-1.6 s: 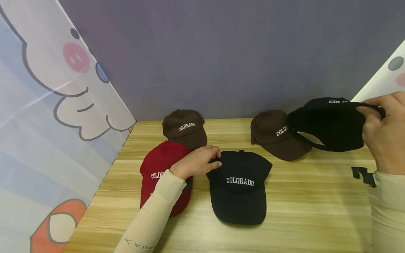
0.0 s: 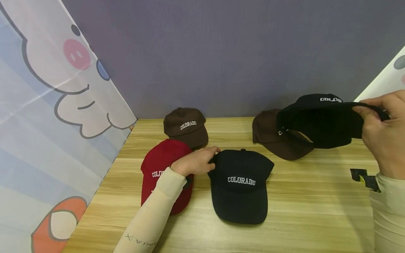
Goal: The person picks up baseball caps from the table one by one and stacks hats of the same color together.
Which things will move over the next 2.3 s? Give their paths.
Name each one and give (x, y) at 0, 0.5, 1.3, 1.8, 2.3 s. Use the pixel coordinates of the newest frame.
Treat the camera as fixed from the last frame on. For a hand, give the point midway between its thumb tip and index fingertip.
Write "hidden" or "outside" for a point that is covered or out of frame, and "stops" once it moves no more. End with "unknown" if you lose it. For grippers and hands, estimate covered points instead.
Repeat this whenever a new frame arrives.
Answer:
black Colorado baseball cap: (320, 121) (319, 120) (317, 121) (313, 120) (311, 120)
left hand: (218, 160) (214, 159) (213, 156) (212, 163) (212, 167)

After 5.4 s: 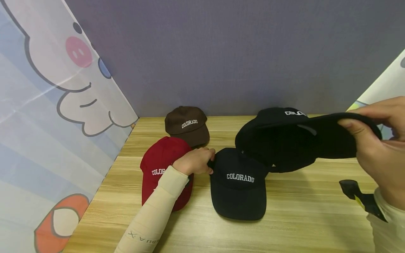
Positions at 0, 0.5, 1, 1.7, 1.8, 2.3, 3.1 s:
black Colorado baseball cap: hidden hidden (274, 149) (267, 152) (266, 152) (260, 155) hidden
black Colorado baseball cap: (239, 183) (239, 184) (238, 188) (238, 189) (238, 189) (239, 195) hidden

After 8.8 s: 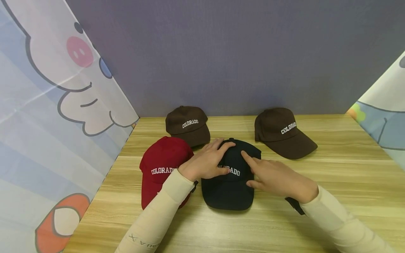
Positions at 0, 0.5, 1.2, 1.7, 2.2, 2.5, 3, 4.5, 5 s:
brown Colorado baseball cap: (282, 132) (282, 132) (282, 132) (282, 132) (280, 132) (280, 132) (281, 134) (290, 143) (290, 145)
right hand: (246, 171) (249, 167) (279, 144) (291, 139) (292, 144) (292, 145) (293, 147) (295, 157) (294, 161)

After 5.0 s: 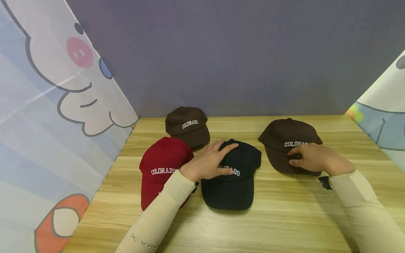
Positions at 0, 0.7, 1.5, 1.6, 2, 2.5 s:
brown Colorado baseball cap: (290, 145) (292, 151) (293, 155) stops
right hand: (293, 161) (294, 170) (297, 173) stops

